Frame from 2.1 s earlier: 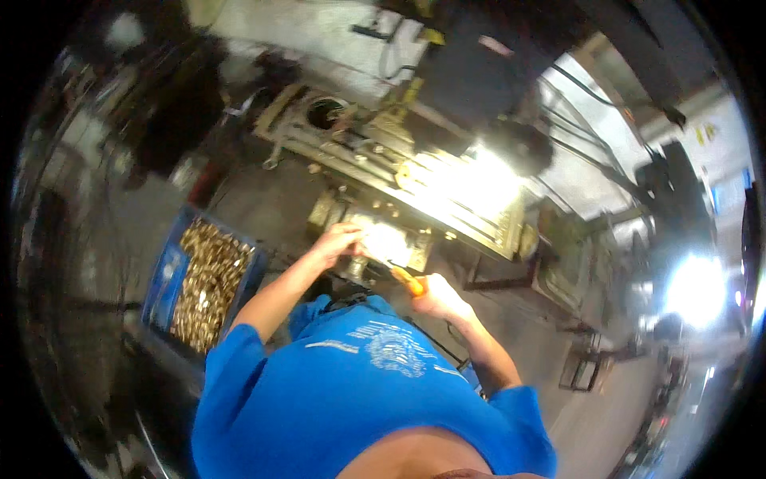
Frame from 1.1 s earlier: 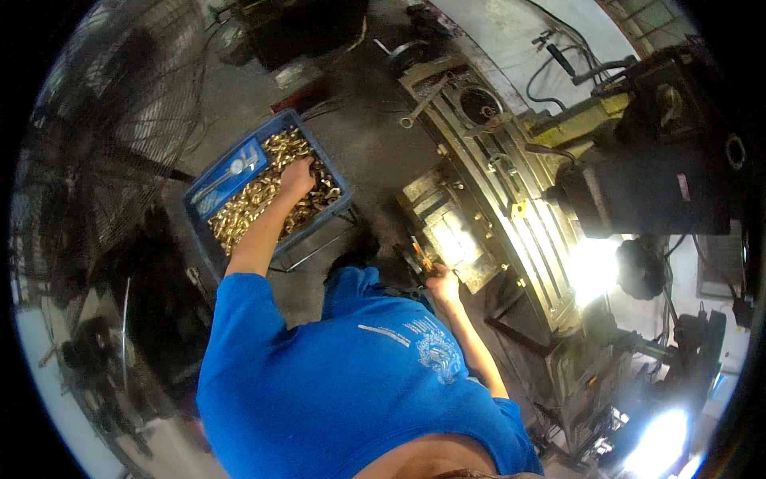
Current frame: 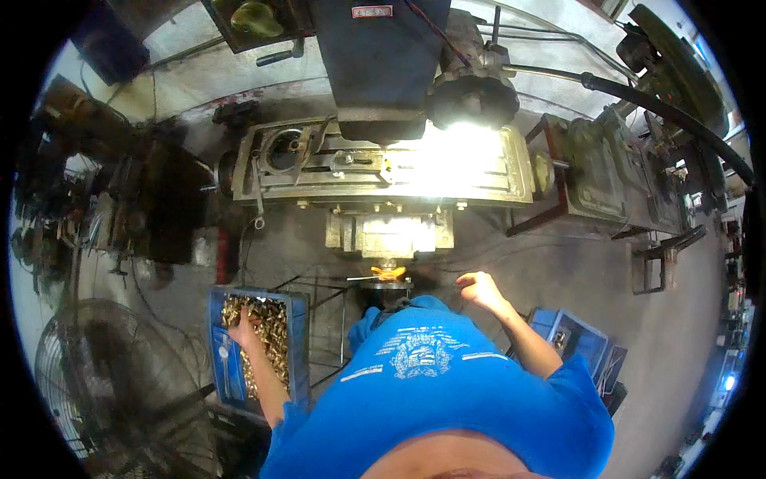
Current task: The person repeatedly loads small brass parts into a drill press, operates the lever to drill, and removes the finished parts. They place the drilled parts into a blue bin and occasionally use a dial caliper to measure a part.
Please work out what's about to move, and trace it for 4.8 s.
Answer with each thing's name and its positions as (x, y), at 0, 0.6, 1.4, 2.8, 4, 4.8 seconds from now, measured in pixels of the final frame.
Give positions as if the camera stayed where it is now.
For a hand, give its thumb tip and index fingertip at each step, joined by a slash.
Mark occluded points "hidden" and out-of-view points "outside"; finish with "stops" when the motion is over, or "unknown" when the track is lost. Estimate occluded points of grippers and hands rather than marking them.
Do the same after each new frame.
small brass part: (243, 314) (398, 243) (394, 233) (378, 170) (385, 165) (386, 165)
long black drill press lever: (622, 92) (622, 92) (622, 92) (622, 92) (536, 209) (526, 207)
left hand: (249, 305)/(250, 308) (390, 241)/(402, 242) (408, 234)/(404, 232) (388, 170)/(374, 182) (397, 164)/(381, 178) (396, 162)/(380, 177)
right hand: (463, 293)/(457, 281) (423, 279)/(402, 234) (437, 258)/(429, 226) unknown

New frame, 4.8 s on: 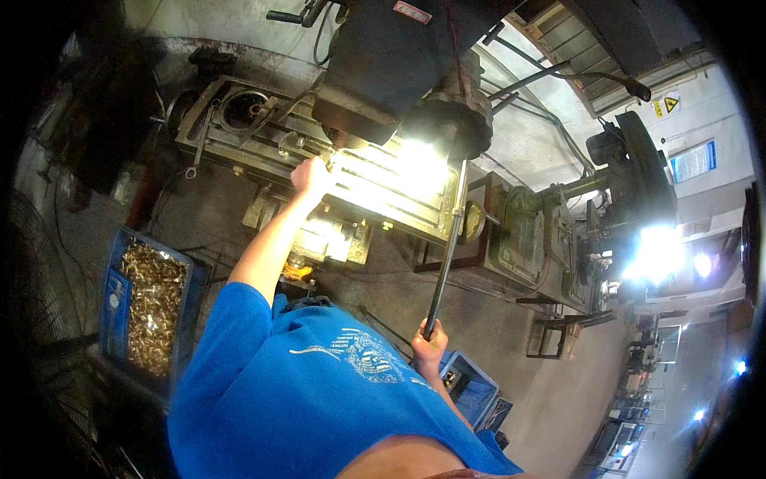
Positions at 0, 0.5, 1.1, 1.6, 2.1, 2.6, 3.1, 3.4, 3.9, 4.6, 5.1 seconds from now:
long black drill press lever: (450, 245) (445, 243) (441, 240) (436, 237) (434, 234) stops
right hand: (417, 336)/(422, 330) (413, 330)/(419, 326) (411, 325)/(415, 321) (407, 321)/(412, 319) (407, 319)/(412, 317) (406, 318)/(411, 315) stops

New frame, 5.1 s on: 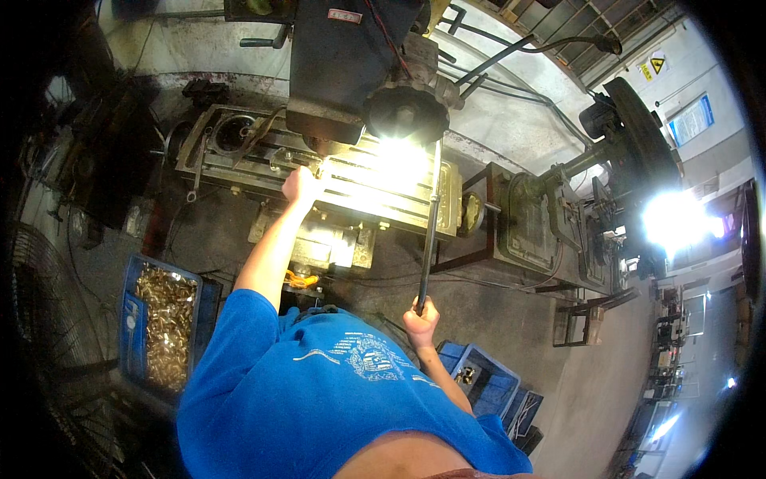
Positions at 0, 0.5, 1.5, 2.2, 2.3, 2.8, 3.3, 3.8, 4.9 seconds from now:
long black drill press lever: (431, 228) (430, 227) (429, 227) (429, 226) (429, 226) (429, 226) (429, 226) (429, 226) (576, 177)
right hand: (409, 310)/(414, 308) (408, 310)/(414, 308) (408, 309)/(414, 307) (408, 307)/(413, 305) (408, 307)/(413, 306) (407, 306)/(413, 305) (407, 305)/(412, 303) (405, 301)/(412, 300) (487, 362)/(472, 337)

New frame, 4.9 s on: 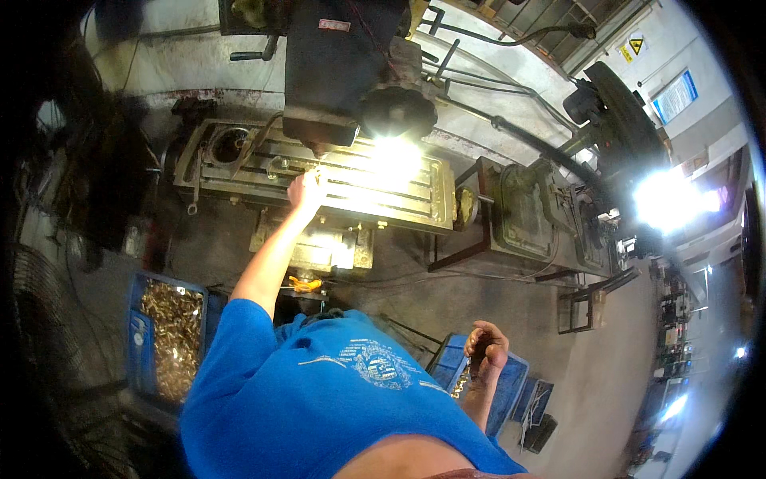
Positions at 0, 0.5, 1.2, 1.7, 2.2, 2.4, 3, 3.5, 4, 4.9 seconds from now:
small brass part: (317, 175) (334, 208) (263, 314) (190, 381) (182, 427) (171, 426) (156, 372) (227, 326) (320, 299) (317, 271)
dial caliper: (139, 342) (139, 342) (139, 342) (139, 342) (149, 345) (157, 342) (157, 327) (254, 309) (358, 286) (354, 260)
left hand: (325, 173)/(318, 176) (335, 204)/(329, 204) (252, 306)/(265, 304) (181, 386)/(187, 374) (179, 434)/(180, 421) (171, 433)/(169, 419) (156, 379)/(157, 364) (224, 333)/(230, 317) (319, 308)/(328, 293) (316, 280)/(328, 267)
right hand: (495, 345)/(477, 324) (471, 349)/(463, 329) (302, 332)/(274, 304) (192, 355)/(181, 344) (160, 366)/(153, 354) (161, 360)/(158, 350) (194, 352)/(170, 344) (293, 348)/(255, 323) (375, 330)/(352, 301) (365, 308)/(349, 279)

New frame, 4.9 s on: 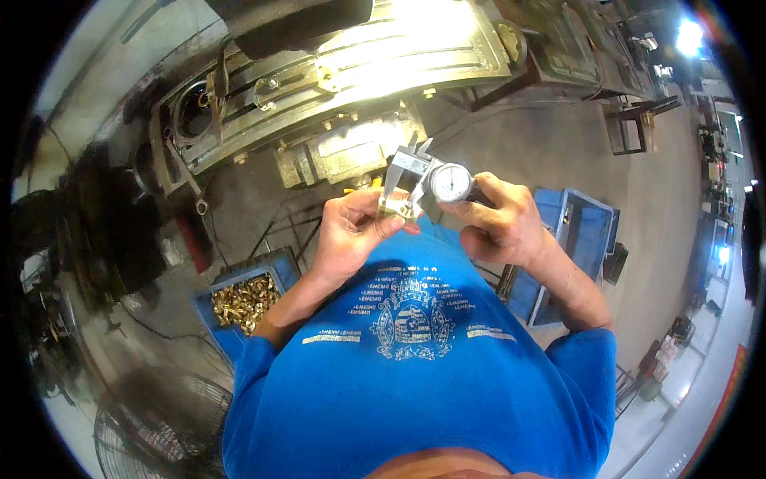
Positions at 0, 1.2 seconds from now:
small brass part: (399, 207) (405, 185)
dial caliper: (450, 183) (452, 157)
left hand: (404, 222)/(408, 195) (409, 194)/(413, 180)
right hand: (474, 229)/(447, 205) (486, 206)/(487, 193)

